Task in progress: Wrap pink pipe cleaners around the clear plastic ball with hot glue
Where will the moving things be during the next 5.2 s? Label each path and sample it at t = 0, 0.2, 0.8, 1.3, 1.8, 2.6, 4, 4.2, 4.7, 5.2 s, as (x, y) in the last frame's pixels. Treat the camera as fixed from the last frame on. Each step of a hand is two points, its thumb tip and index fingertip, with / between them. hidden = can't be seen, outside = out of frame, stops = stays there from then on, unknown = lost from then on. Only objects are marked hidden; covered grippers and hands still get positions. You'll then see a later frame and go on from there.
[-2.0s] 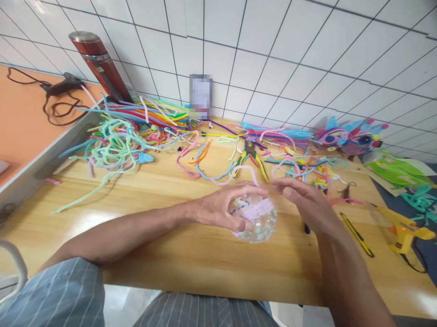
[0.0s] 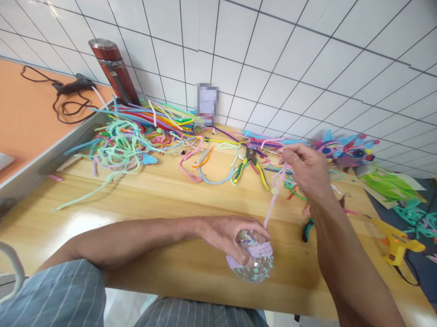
clear plastic ball with pink wrapping: (251, 254) (251, 254) (251, 249) (255, 226) (254, 228) (251, 229) (249, 213) (249, 214) (249, 213) (248, 211)
light pink pipe cleaner: (275, 195) (278, 193) (286, 184) (268, 164) (264, 168) (258, 178) (276, 201) (274, 200) (274, 200) (271, 198)
left hand: (250, 281)/(270, 243) (249, 279)/(269, 242) (248, 267)/(268, 238) (250, 222)/(271, 201) (250, 229)/(269, 203) (247, 228)/(267, 203) (251, 227)/(260, 202) stops
right hand: (279, 149)/(278, 154) (288, 145)/(291, 150) (298, 132)/(305, 144) (289, 175)/(297, 170) (270, 206)/(270, 215) (265, 211)/(261, 213) (262, 211)/(263, 214) (259, 212)/(262, 216) stops

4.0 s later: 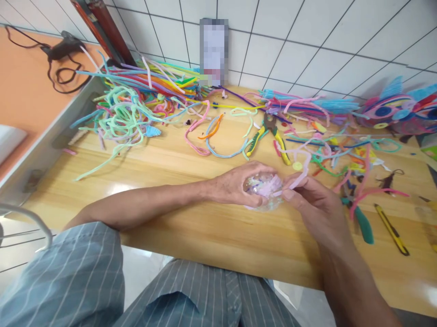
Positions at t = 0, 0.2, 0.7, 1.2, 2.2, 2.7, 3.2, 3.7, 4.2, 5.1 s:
clear plastic ball with pink wrapping: (264, 190) (264, 190) (263, 190) (262, 187) (261, 186) (262, 187) (262, 187) (261, 186) (261, 183) (260, 178)
light pink pipe cleaner: (300, 176) (298, 176) (297, 175) (293, 173) (289, 167) (289, 168) (289, 167) (284, 167) (280, 159) (280, 156)
left hand: (264, 205)/(278, 177) (264, 205)/(278, 178) (264, 205)/(278, 176) (265, 203)/(277, 177) (263, 202)/(273, 175) (262, 201)/(275, 175) (261, 203)/(276, 176) (262, 203)/(275, 175) (264, 202)/(276, 169) (264, 194)/(266, 164)
right hand: (280, 188)/(281, 191) (276, 189)/(280, 193) (276, 188)/(280, 192) (274, 188)/(279, 192) (278, 186)/(277, 181) (278, 187)/(278, 181) (276, 185)/(277, 182) (275, 185)/(278, 182) (276, 190)/(280, 179) (257, 196)/(271, 169)

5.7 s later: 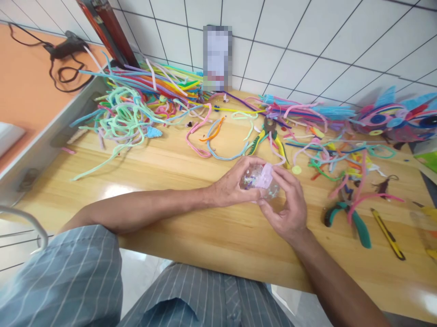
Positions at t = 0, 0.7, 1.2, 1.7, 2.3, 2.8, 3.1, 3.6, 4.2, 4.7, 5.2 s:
left hand: (266, 195)/(266, 167) (264, 195)/(269, 167) (264, 196)/(272, 166) (264, 200)/(280, 173) (263, 199)/(275, 180) stops
right hand: (259, 196)/(273, 171) (259, 195)/(271, 169) (259, 195)/(270, 170) (258, 196)/(277, 170) (258, 196)/(272, 170) (258, 197)/(273, 177) (257, 197)/(270, 178) (258, 195)/(269, 180) stops

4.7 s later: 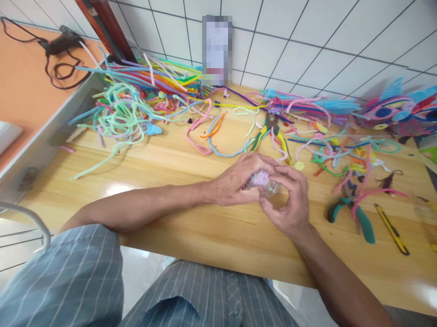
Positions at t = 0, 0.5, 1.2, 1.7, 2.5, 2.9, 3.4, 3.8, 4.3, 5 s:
yellow utility knife: (392, 229) (392, 229) hidden hidden (296, 196) (296, 196) (302, 200) (297, 200) stops

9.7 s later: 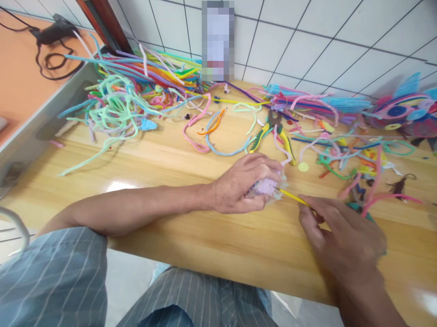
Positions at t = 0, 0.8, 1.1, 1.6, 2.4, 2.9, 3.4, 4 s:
yellow utility knife: (305, 203) (304, 205) (302, 209) (300, 209) (300, 210) hidden hidden outside

